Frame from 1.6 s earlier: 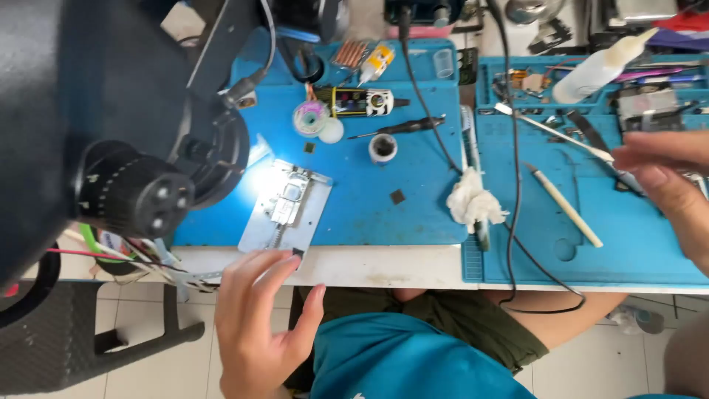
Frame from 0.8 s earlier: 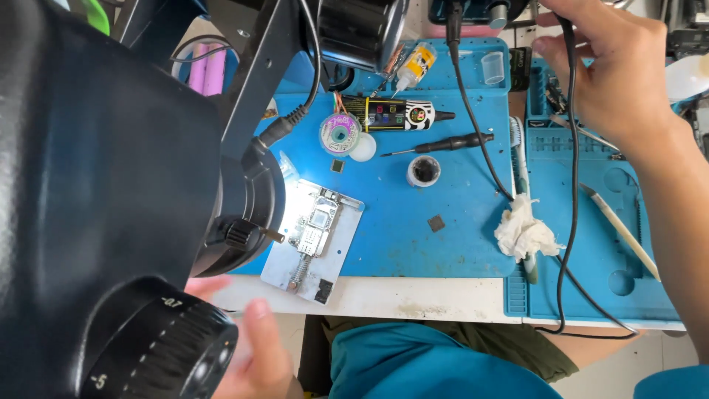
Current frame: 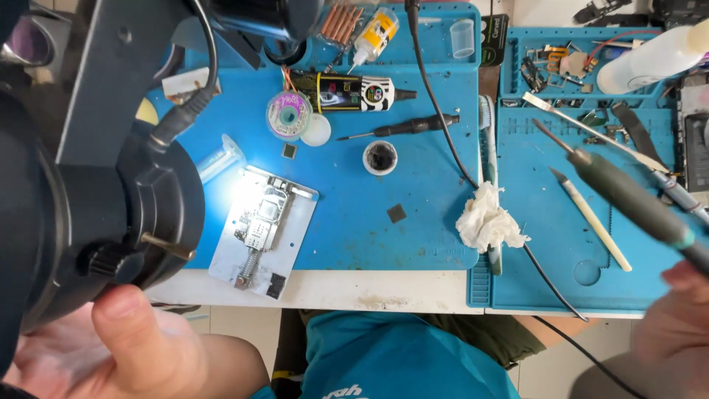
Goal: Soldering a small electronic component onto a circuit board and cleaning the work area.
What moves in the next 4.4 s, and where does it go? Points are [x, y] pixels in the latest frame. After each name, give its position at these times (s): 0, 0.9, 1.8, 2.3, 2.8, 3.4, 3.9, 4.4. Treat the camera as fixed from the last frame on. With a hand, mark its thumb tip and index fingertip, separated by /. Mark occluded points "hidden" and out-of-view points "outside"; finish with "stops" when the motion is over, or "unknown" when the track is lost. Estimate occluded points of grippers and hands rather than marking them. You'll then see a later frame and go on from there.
soldering iron with green grip: hidden [555, 184] [548, 233] [494, 259] [488, 262] [489, 260] stops
crumpled white tissue: [487, 222] [496, 204] [587, 152] stops
small black square chip: [395, 213] [395, 213] [395, 213] [395, 213] [409, 208] stops
left hand: [119, 309]/outside [215, 289]/[72, 292] [296, 327]/[244, 316] [405, 206]/[401, 175] [403, 207]/[405, 177] stops

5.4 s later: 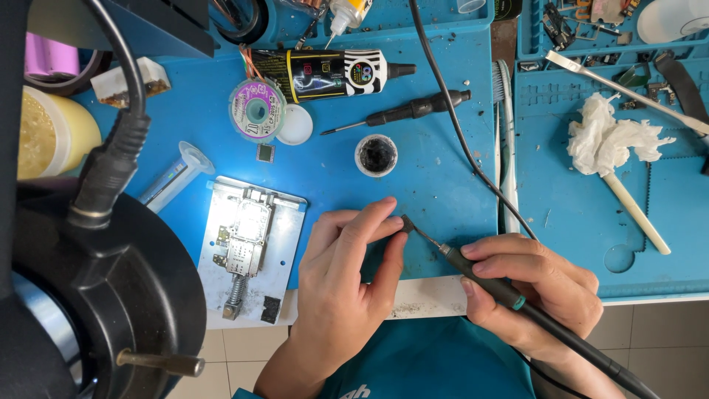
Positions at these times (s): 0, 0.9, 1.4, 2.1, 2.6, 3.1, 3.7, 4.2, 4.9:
soldering iron with green grip: [496, 286] [533, 287] [578, 286] [694, 223] outside outside [620, 216] [554, 171] [535, 180]
crumpled white tissue: [612, 139] [612, 139] [612, 139] [612, 139] [636, 201] [595, 253] stops
translucent flux syringe: [168, 184] [168, 184] [258, 253] [413, 371] [391, 265] [438, 306] [445, 260] [427, 221] [425, 221]
cream-handled craft knife: [630, 205] [630, 205] [630, 205] [619, 207] [700, 258] [705, 238] [472, 203] [455, 161] [451, 165]
left hand: [403, 237]/[392, 202] [404, 250]/[388, 225] [200, 258]/[199, 264] [381, 354]/[392, 307] [400, 275]/[391, 226] [425, 305]/[437, 264] [441, 281]/[445, 215] [420, 243]/[409, 182] [422, 241]/[404, 193]
right hand: [463, 287]/[479, 271] [503, 278]/[528, 268] [552, 283]/[585, 270] [628, 216]/[650, 224] outside outside [493, 273]/[579, 267] [442, 209]/[514, 212] [461, 200]/[516, 233]

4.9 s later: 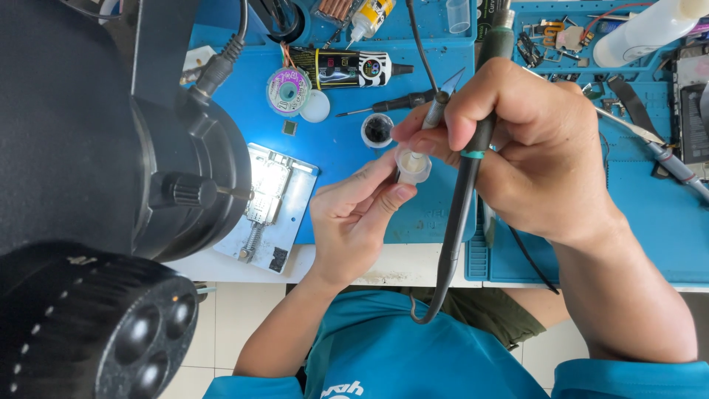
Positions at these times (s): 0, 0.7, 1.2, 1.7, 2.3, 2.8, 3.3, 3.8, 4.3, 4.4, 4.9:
soldering iron with green grip: [483, 109] [481, 128] [527, 136] [584, 174] [583, 171] [575, 157] [675, 222] [699, 224] [619, 123] [608, 120] [669, 230]
translucent flux syringe: [412, 166] [408, 173] [403, 170] [389, 162] [368, 190] [296, 162] [239, 139] stops
cream-handled craft knife: [432, 116] [426, 137] [450, 148] [512, 164] [509, 162] [534, 160] [531, 178] stops
small white jar of solder paste: [378, 130] [378, 130] [378, 130] [378, 130] [378, 130] [378, 130] [378, 130] [378, 130] [411, 175] [416, 182] [407, 191]
flat metal spatula: [607, 115] [607, 115] [607, 115] [607, 115] [607, 115] [607, 115] [607, 115] [607, 115] [596, 96] [587, 96] [577, 173]
left hand: [410, 192]/[398, 151] [406, 196]/[396, 162] [405, 195]/[397, 152] [393, 188]/[387, 141] [373, 211]/[365, 169] [266, 220]/[267, 184] [233, 149]/[212, 128] [402, 163]/[370, 87] [428, 180]/[424, 139] [431, 187]/[430, 149] [422, 206]/[400, 162]
right hand: [436, 133]/[468, 142] [462, 155]/[456, 168] [482, 165]/[488, 188] [524, 164]/[562, 180] [521, 162]/[558, 181] [537, 167]/[554, 171] [620, 239]/[653, 230] [660, 233]/[677, 226] [614, 116]/[612, 127] [600, 108]/[600, 121] [589, 205]/[630, 220]

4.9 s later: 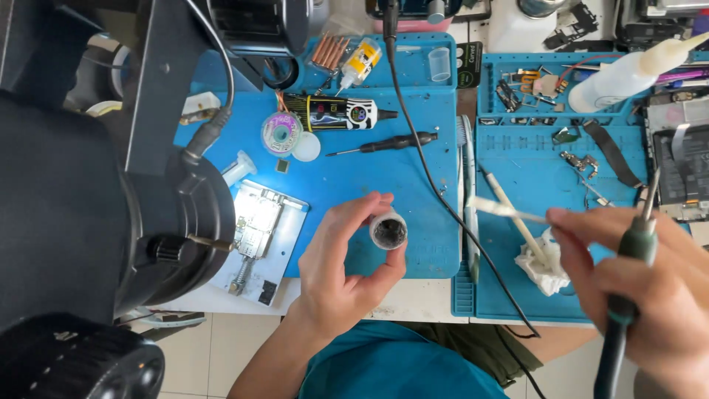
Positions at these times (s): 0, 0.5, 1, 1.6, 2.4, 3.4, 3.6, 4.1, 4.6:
soldering iron with green grip: [629, 277] [505, 296] [487, 290] [500, 288] [511, 276] [494, 285] [491, 291] [524, 300] [589, 203]
small white jar of solder paste: [388, 229] [386, 226] [380, 222] [376, 221] [336, 188] stops
flat metal spatula: [543, 219] [456, 246] [446, 246] [443, 245] [452, 244] [447, 244] [447, 247] [468, 248] [552, 173]
left hand: [402, 245]/[377, 205] [403, 238]/[370, 200] [399, 234]/[364, 200] [395, 231]/[356, 196] [365, 236]/[369, 235] [363, 240]/[377, 231] [365, 240]/[376, 231] [363, 242]/[377, 230] [379, 243]/[375, 238]
right hand: [557, 248]/[592, 266] [482, 315]/[478, 291] [462, 291]/[458, 280] [452, 279]/[472, 289] [469, 269]/[496, 284] [464, 275]/[470, 284] [471, 283]/[466, 283] [491, 288]/[496, 295] [556, 183]/[573, 198]

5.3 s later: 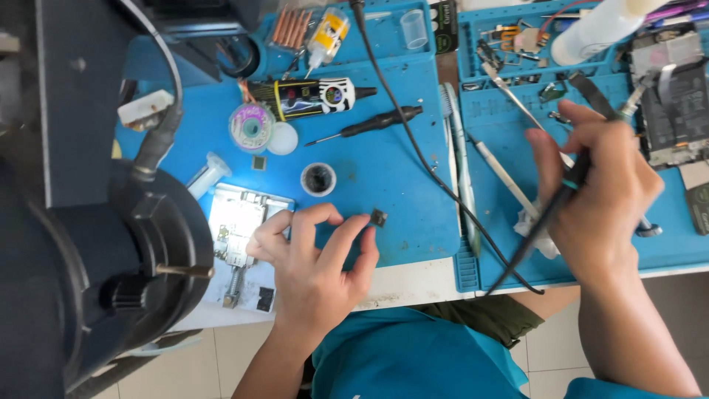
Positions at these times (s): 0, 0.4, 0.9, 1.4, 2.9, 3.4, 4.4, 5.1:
soldering iron with green grip: [587, 161] [484, 255] [451, 250] stops
right hand: [540, 136]/[573, 153] [454, 258]/[464, 241] [438, 265]/[446, 249] [443, 261]/[458, 248] stops

